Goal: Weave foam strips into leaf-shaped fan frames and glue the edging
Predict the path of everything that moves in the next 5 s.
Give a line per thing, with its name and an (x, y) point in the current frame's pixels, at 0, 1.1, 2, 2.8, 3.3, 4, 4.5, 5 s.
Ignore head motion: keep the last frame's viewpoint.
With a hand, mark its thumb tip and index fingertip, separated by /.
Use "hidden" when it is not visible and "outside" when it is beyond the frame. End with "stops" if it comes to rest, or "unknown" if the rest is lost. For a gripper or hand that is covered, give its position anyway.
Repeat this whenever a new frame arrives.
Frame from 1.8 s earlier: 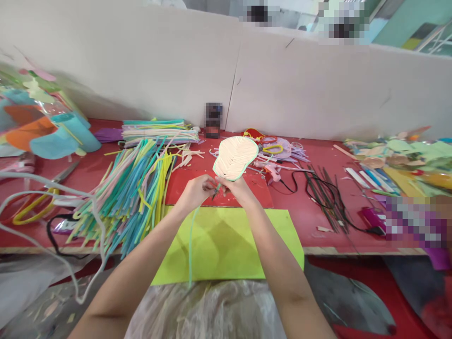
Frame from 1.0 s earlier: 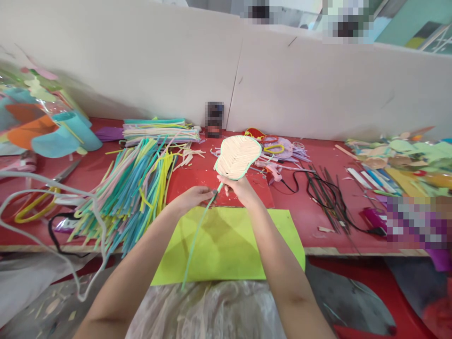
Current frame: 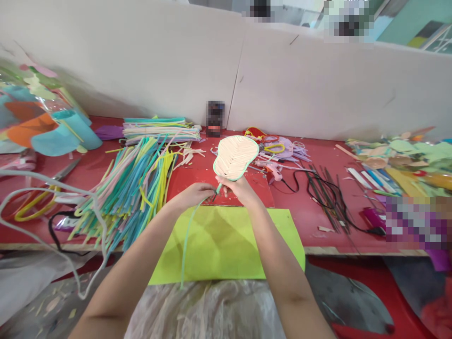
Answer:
cream woven leaf-shaped fan with green edging: (235, 157) (230, 160) (225, 164) (215, 164) stops
long mint green fuzzy strip: (186, 235) (184, 238) (187, 234) (194, 222) (196, 217) (199, 209) stops
pink hot glue gun: (273, 169) (273, 169) (273, 169) (270, 165) (260, 164) (241, 184) stops
left hand: (216, 193)/(217, 196) (218, 200)/(219, 204) (216, 194)/(214, 199) (214, 191)/(213, 193) (213, 191)/(212, 190) (214, 186)/(211, 187) stops
right hand: (218, 178)/(222, 184) (218, 187)/(221, 186) (215, 180)/(218, 182) (269, 169)/(274, 174) (262, 173)/(268, 174) (238, 198)/(247, 194) stops

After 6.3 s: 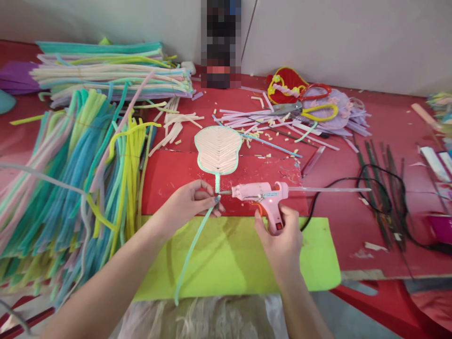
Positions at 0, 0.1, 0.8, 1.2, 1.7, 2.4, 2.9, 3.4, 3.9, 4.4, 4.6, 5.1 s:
cream woven leaf-shaped fan with green edging: (218, 150) (217, 150) (216, 150) (214, 150) (211, 151) (229, 148) (229, 148) (223, 143) (225, 137) stops
long mint green fuzzy strip: (191, 249) (191, 248) (188, 250) (187, 253) (186, 256) (188, 250) stops
pink hot glue gun: (267, 197) (271, 197) (309, 172) (311, 157) stops
right hand: (259, 216)/(274, 209) (261, 215)/(278, 208) (292, 191)/(310, 190) (310, 166)/(327, 165) (231, 158)/(238, 175) (242, 155)/(242, 167) (242, 156)/(241, 168) (242, 157)/(240, 169) (245, 159)/(241, 168) stops

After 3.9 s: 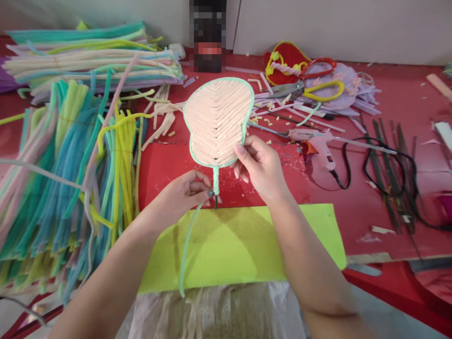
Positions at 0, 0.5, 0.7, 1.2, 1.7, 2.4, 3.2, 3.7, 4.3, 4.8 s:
cream woven leaf-shaped fan with green edging: (218, 121) (222, 123) (221, 124) (221, 123) (233, 116) hidden hidden hidden hidden hidden
long mint green fuzzy strip: (186, 243) (185, 241) (185, 241) (186, 242) (187, 264) outside outside hidden hidden outside
left hand: (214, 193)/(207, 187) (211, 188)/(209, 186) (213, 190)/(207, 187) (215, 198)/(206, 186) (221, 201)/(212, 187) (244, 285)/(228, 251) outside/(252, 272) unknown
right hand: (241, 144)/(238, 156) (243, 145)/(241, 157) (242, 145)/(240, 156) (242, 144)/(240, 156) (258, 139)/(251, 150) unknown

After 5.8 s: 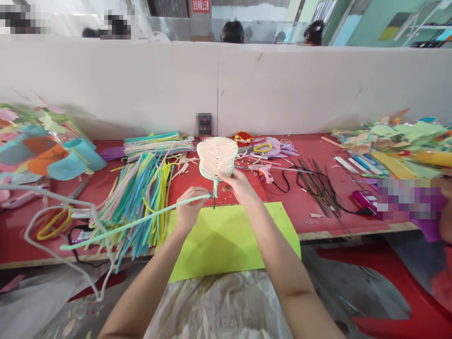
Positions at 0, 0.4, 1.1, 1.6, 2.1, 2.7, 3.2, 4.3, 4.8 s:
cream woven leaf-shaped fan with green edging: (217, 157) (217, 157) (219, 158) (221, 163) (224, 161) (228, 161) (241, 160) (233, 164) (233, 164)
long mint green fuzzy strip: (138, 220) (129, 221) (144, 211) (150, 208) (150, 206) (151, 205) (200, 152) (181, 169) (170, 166)
left hand: (208, 196)/(209, 197) (207, 196)/(208, 196) (208, 188)/(210, 188) (209, 188)/(210, 187) (209, 188)/(209, 186) (208, 187)/(209, 186) (220, 179)/(220, 180) (210, 183)/(211, 182) (211, 186)/(211, 182)
right hand: (219, 174)/(218, 172) (218, 174)/(216, 172) (219, 171)/(218, 168) (221, 174)/(220, 171) (221, 174)/(221, 171) (222, 173)/(223, 172) (233, 170)/(235, 168) (225, 173)/(226, 171) (225, 174)/(226, 172)

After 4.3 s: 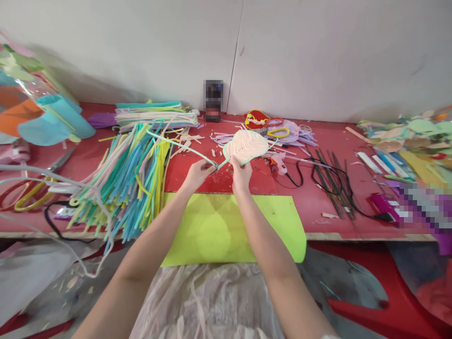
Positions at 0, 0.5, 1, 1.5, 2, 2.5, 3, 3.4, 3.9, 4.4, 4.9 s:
cream woven leaf-shaped fan with green edging: (245, 147) (245, 147) (245, 148) (245, 148) (246, 150) (248, 150) (249, 150) (246, 152) (244, 174) (246, 179) (245, 180)
long mint green fuzzy strip: (182, 147) (168, 141) (167, 143) (151, 172) (157, 208) (158, 208) (160, 204) (160, 204) (137, 188) (140, 175) (143, 174)
left hand: (216, 167)/(216, 166) (217, 171)/(217, 166) (216, 171)/(216, 165) (215, 171)/(217, 166) (214, 171)/(217, 168) (218, 171)/(219, 169) (217, 171)/(218, 168) (214, 170)/(215, 169) (206, 177)/(207, 181) stops
right hand: (234, 157)/(236, 155) (234, 158)/(235, 157) (233, 157)/(234, 157) (233, 158)/(235, 157) (234, 158)/(236, 157) (236, 158)/(237, 157) (237, 157)/(238, 156) (234, 159)/(235, 157) (235, 176)/(232, 172) (216, 182)/(213, 176) (210, 183)/(208, 179)

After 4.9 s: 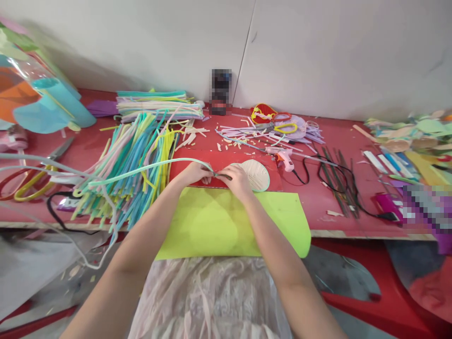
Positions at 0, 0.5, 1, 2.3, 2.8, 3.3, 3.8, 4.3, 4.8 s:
cream woven leaf-shaped fan with green edging: (253, 175) (254, 176) (255, 177) (254, 177) (255, 177) (259, 177) (262, 179) stops
long mint green fuzzy strip: (148, 167) (152, 165) (192, 139) (225, 135) (238, 121) (267, 220) (227, 242) (203, 217) hidden
left hand: (214, 175)/(213, 177) (215, 171)/(215, 175) (216, 169)/(215, 172) (217, 168)/(218, 169) (219, 168)/(221, 166) (223, 170)/(225, 168) (223, 172)/(226, 171) (227, 172)/(227, 168) (221, 166)/(223, 165)
right hand: (217, 177)/(215, 174) (219, 175)/(217, 173) (220, 176)/(219, 174) (220, 175)/(219, 173) (220, 174)/(219, 172) (225, 170)/(224, 169) (230, 169)/(227, 165) (234, 167)/(230, 163) (236, 168)/(232, 163)

